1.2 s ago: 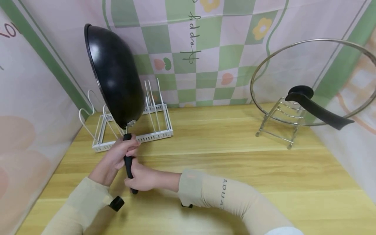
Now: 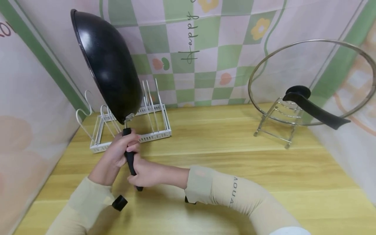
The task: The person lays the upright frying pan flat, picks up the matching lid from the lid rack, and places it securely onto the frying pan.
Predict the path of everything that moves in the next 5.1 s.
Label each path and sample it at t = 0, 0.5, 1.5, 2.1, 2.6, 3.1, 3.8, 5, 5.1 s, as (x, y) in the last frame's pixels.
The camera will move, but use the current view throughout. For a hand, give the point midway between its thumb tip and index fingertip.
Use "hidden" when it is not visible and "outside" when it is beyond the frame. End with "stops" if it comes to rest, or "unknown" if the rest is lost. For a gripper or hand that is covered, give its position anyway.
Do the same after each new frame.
black frying pan: (110, 71) (117, 65) (124, 62) (130, 62) (135, 63) (148, 66) (157, 68) (180, 74) (183, 74)
left hand: (142, 138) (147, 135) (153, 132) (156, 134) (160, 134) (165, 137) (172, 142) (187, 145) (189, 144)
right hand: (138, 167) (140, 165) (147, 170) (152, 171) (154, 172) (153, 178) (159, 182) (170, 183) (172, 182)

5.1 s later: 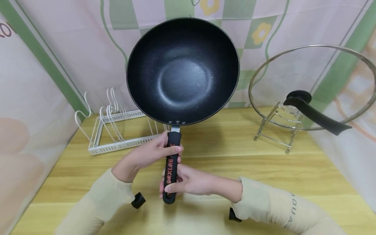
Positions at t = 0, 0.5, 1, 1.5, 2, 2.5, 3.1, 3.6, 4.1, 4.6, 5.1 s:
black frying pan: (183, 77) (195, 80) (201, 88) (205, 93) (206, 99) (206, 101) (207, 106) (207, 112) (208, 115) (207, 118) (206, 123)
left hand: (188, 147) (196, 147) (201, 148) (204, 151) (207, 153) (208, 156) (208, 162) (209, 166) (210, 167) (209, 169) (209, 171)
right hand: (171, 186) (178, 184) (183, 184) (187, 186) (189, 188) (190, 190) (189, 193) (190, 196) (190, 198) stops

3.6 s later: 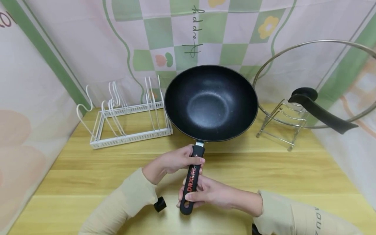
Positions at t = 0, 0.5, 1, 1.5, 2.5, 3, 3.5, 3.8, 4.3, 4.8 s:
black frying pan: (210, 108) (211, 112) (210, 115) (209, 119) (211, 124) stops
left hand: (211, 163) (212, 164) (211, 166) (211, 168) (214, 171) (214, 171) (215, 171) (216, 170) (218, 168) (218, 167)
right hand: (191, 193) (192, 195) (192, 196) (192, 197) (195, 198) (195, 199) (196, 199) (198, 200) (200, 198) (200, 196)

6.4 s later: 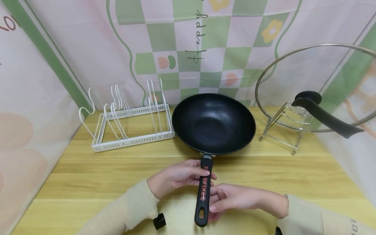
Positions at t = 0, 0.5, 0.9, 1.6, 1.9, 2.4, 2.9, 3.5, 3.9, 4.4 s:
left hand: (218, 171) (218, 171) (217, 171) (212, 171) (205, 165) (204, 144) (216, 116) (255, 106) (265, 105) (271, 112)
right hand: (214, 207) (219, 206) (231, 188) (249, 160) (255, 151) (263, 142) (269, 140) (275, 136) stops

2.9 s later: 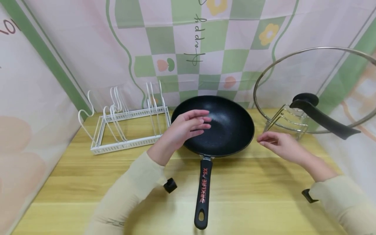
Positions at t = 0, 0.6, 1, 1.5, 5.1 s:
left hand: (215, 117) (253, 107) (263, 107) (269, 114) (290, 122)
right hand: (267, 142) (273, 138) (274, 136) (273, 136) (276, 139)

